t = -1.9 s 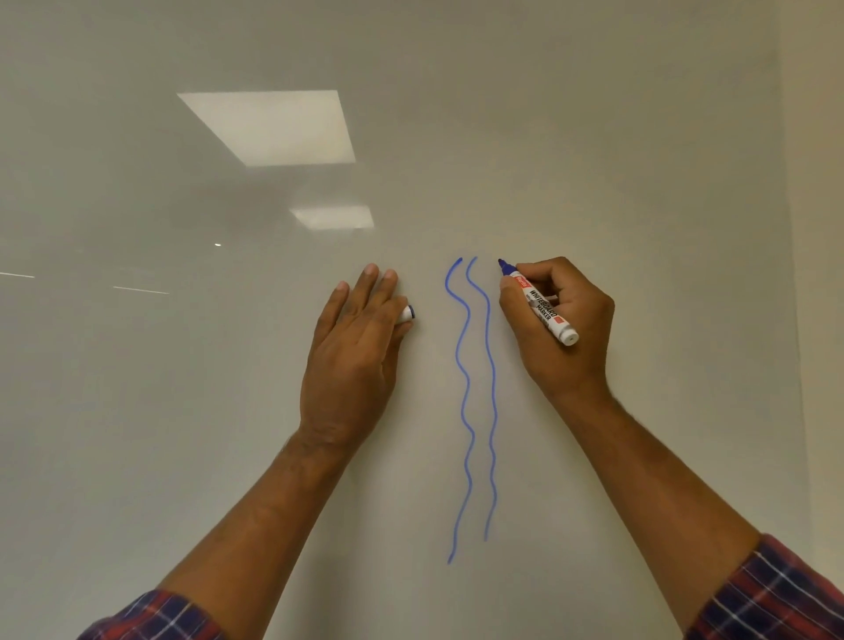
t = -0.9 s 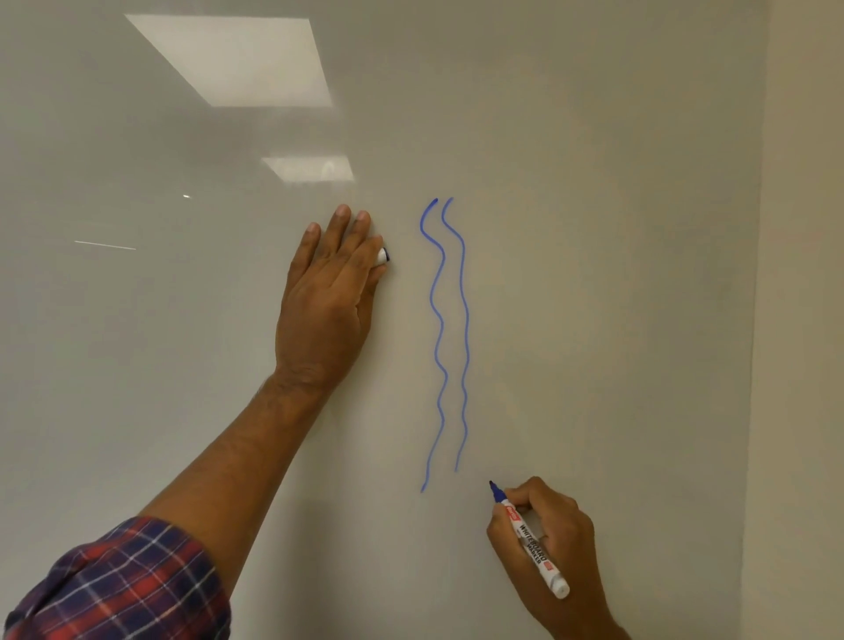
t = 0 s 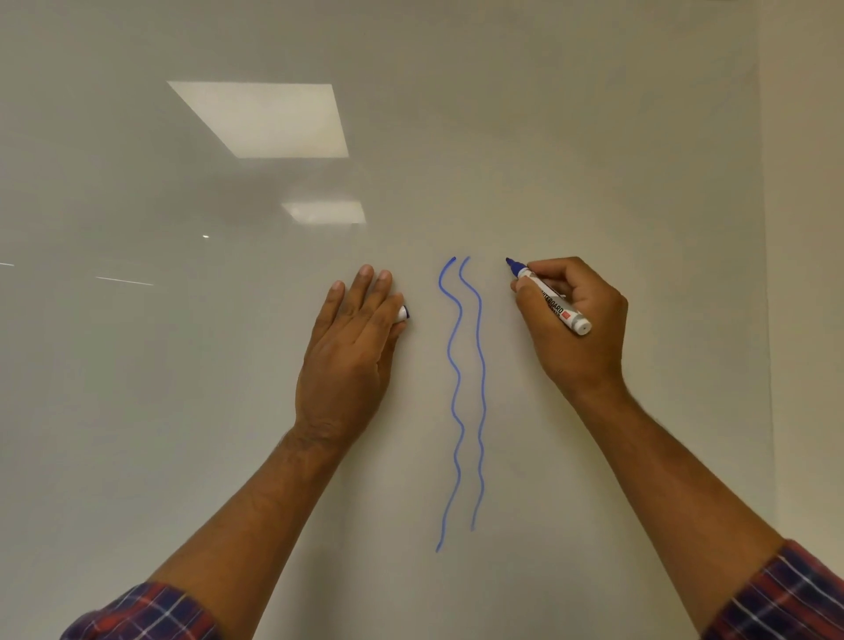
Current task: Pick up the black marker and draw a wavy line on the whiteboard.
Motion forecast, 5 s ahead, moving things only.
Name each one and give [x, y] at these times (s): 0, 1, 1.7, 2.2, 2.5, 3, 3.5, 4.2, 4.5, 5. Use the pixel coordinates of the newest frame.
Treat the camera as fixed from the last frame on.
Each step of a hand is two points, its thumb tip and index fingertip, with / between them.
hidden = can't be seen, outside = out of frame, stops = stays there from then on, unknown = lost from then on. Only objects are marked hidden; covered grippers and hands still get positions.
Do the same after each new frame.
blue whiteboard marker: [549, 297] [537, 566] outside outside outside outside outside outside stops
blue marker cap: [402, 313] [389, 321] [380, 515] outside outside outside outside outside stops
left hand: [389, 318]/[382, 289] [387, 336]/[384, 314] [401, 586]/[403, 563] outside outside outside outside outside outside outside
right hand: [526, 282]/[527, 277] [532, 573]/[531, 579] outside outside outside outside outside outside outside outside

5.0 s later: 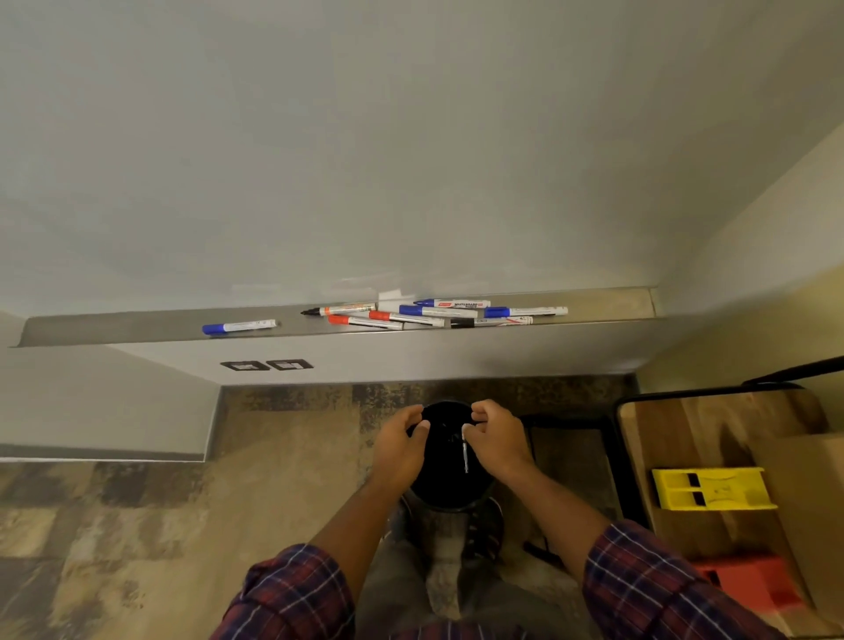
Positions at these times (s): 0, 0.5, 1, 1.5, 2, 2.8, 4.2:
black marker with orange band: [339, 310] [339, 310] [339, 310] [342, 312] [327, 288] outside hidden
left hand: [423, 420]/[419, 405] [361, 358]/[355, 335] [314, 345]/[310, 316] [311, 349]/[311, 319] [318, 349]/[308, 314] outside unknown
right hand: [465, 424]/[472, 406] [396, 353]/[401, 328] [344, 328]/[341, 307] [346, 331]/[343, 308] [328, 300]/[328, 282] outside unknown

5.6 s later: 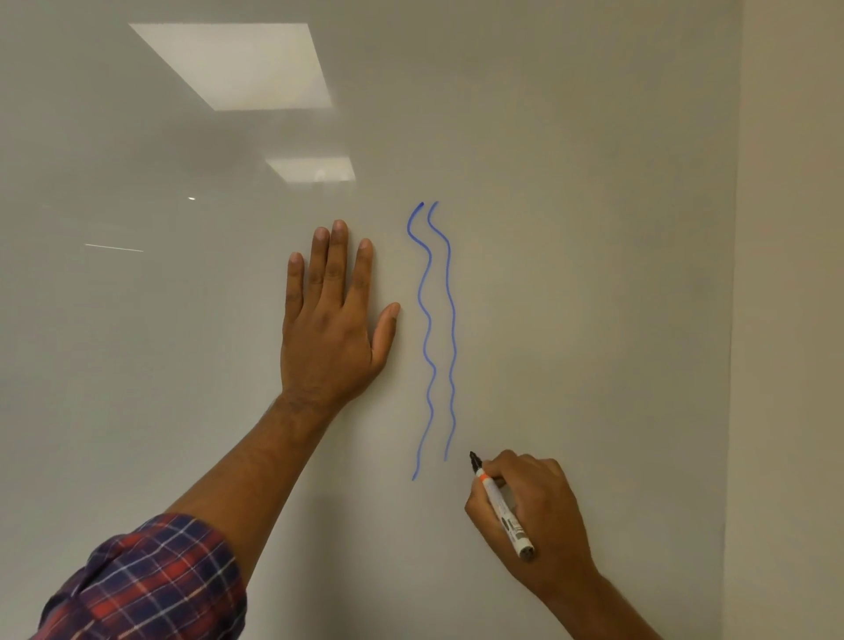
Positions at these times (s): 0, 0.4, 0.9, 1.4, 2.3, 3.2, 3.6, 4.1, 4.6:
black marker with orange band: [502, 505] [525, 437] [523, 239] [511, 284] [514, 505] [501, 572] outside outside outside
left hand: [384, 300]/[350, 239] [383, 299]/[352, 238] [384, 300]/[352, 239] [383, 301]/[352, 242] [383, 301]/[352, 243] [396, 472]/[370, 408] outside/[391, 630] outside outside
right hand: [490, 478]/[493, 491] [493, 400]/[496, 393] [496, 222]/[500, 225] [487, 270]/[489, 274] [495, 505]/[480, 482] [494, 597]/[476, 580] outside outside outside

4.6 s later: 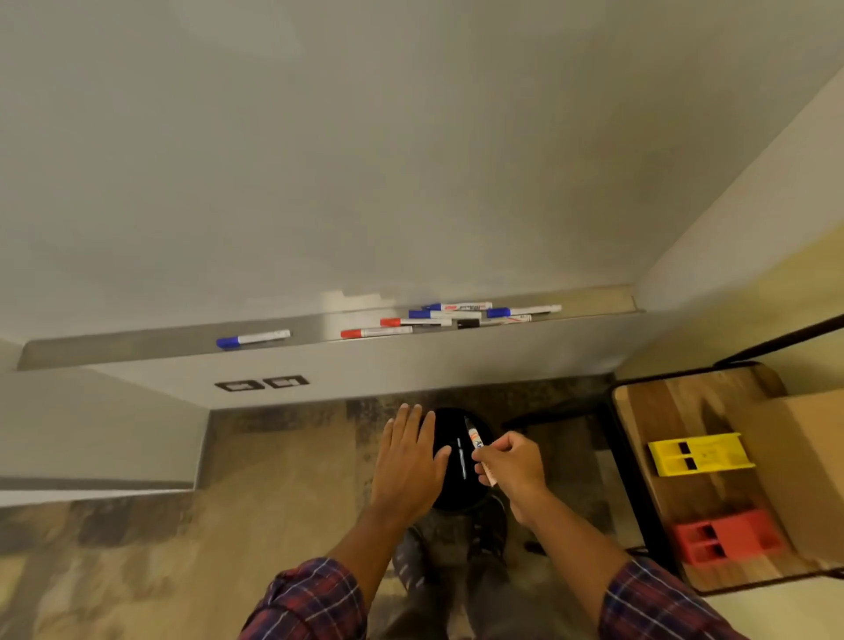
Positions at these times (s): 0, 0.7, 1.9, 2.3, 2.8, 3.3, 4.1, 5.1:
black marker with orange band: [481, 453] [465, 462] [465, 462] [465, 462] [465, 462] [465, 462] [465, 462] hidden
black marker with pink stripe: [494, 321] [494, 321] [494, 321] [496, 316] [488, 309] [459, 312] [410, 285] [425, 306]
black marker cap: [468, 323] [468, 323] [468, 323] [467, 322] [459, 313] [449, 280] [403, 249] [376, 225]
left hand: [446, 445]/[430, 411] [436, 462]/[420, 438] [463, 362]/[441, 328] [461, 368]/[443, 327] [459, 370]/[442, 323] [419, 297]/[429, 285] [395, 225]/[439, 241] [365, 200]/[407, 216]
right hand: [480, 456]/[488, 459] [474, 464]/[486, 446] [493, 325]/[487, 310] [488, 325]/[483, 312] [484, 319]/[476, 311] [461, 302]/[454, 300] [417, 263]/[391, 293] [416, 274]/[384, 299]

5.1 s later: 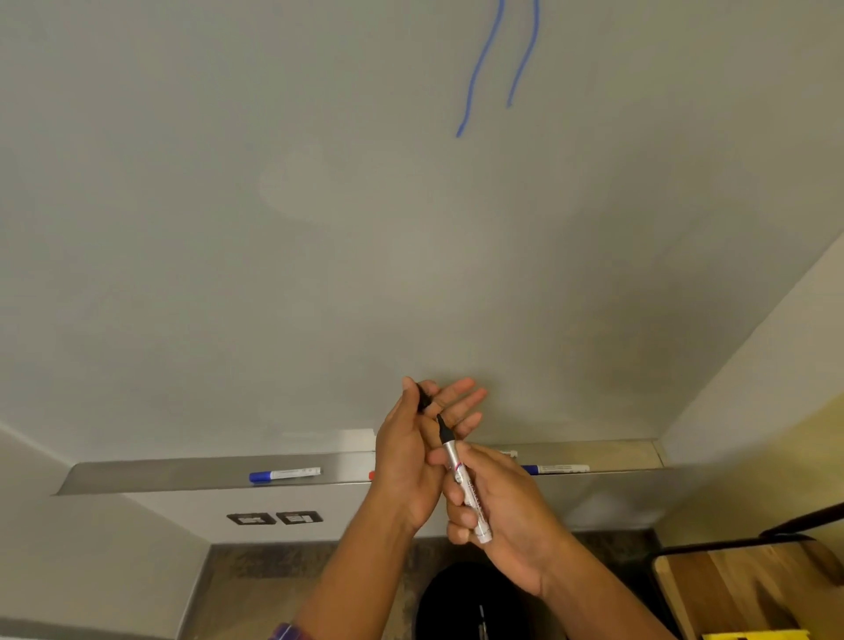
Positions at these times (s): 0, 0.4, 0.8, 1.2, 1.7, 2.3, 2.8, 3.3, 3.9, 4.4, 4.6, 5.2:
black marker with pink stripe: [464, 480] [467, 401] [524, 182] outside outside outside outside [645, 71] outside outside outside [678, 18]
black marker cap: [421, 397] [395, 345] [343, 150] outside outside outside outside outside outside outside outside outside
left hand: [414, 378]/[448, 393] [402, 343]/[430, 341] [360, 147]/[373, 141] outside outside outside outside outside outside outside outside outside
right hand: [454, 445]/[425, 465] [465, 382]/[449, 368] [530, 163]/[505, 145] outside unknown

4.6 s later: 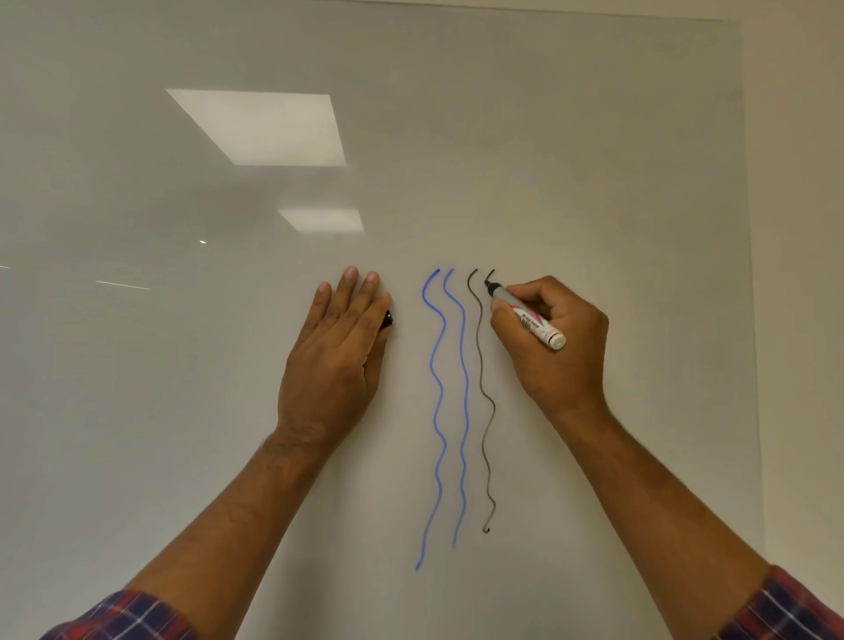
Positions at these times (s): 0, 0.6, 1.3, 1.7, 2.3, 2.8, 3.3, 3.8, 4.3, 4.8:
black marker with pink stripe: [525, 314] [546, 517] outside outside outside outside outside outside outside outside
black marker cap: [386, 319] [387, 329] [385, 488] outside outside outside outside outside outside outside
left hand: [376, 322]/[369, 288] [376, 333]/[370, 298] [393, 497]/[399, 478] outside outside outside outside outside outside outside
right hand: [503, 304]/[505, 308] [527, 501]/[531, 496] [521, 626]/[530, 609] outside outside outside outside outside outside outside

